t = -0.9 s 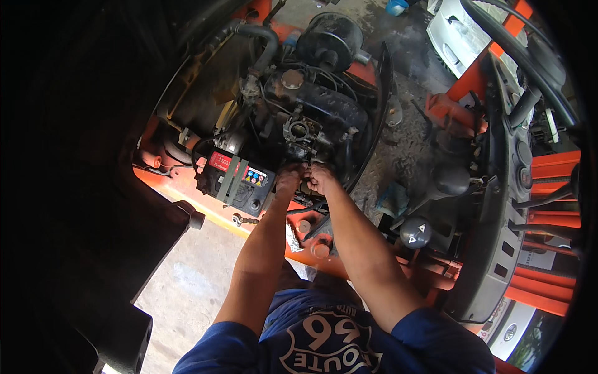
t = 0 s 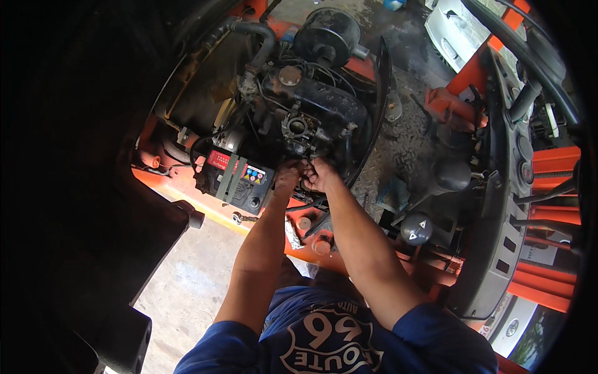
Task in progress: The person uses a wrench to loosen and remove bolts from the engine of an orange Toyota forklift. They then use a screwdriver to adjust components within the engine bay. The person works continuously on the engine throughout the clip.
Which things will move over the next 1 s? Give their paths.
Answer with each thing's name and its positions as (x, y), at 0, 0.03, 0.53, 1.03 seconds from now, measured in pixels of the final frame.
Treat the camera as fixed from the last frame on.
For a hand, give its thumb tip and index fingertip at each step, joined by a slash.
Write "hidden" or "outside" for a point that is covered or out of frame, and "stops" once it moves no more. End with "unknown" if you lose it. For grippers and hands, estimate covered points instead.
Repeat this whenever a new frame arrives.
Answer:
thin black rubber hose: (304, 171) (304, 171) (308, 192) (317, 201)
left hand: (306, 161)/(305, 162) (306, 161)/(305, 163) (314, 181)/(317, 176) (318, 214)/(325, 204)
right hand: (309, 158)/(305, 164) (310, 158)/(306, 164) (373, 202)/(369, 198) (352, 254)/(350, 252)

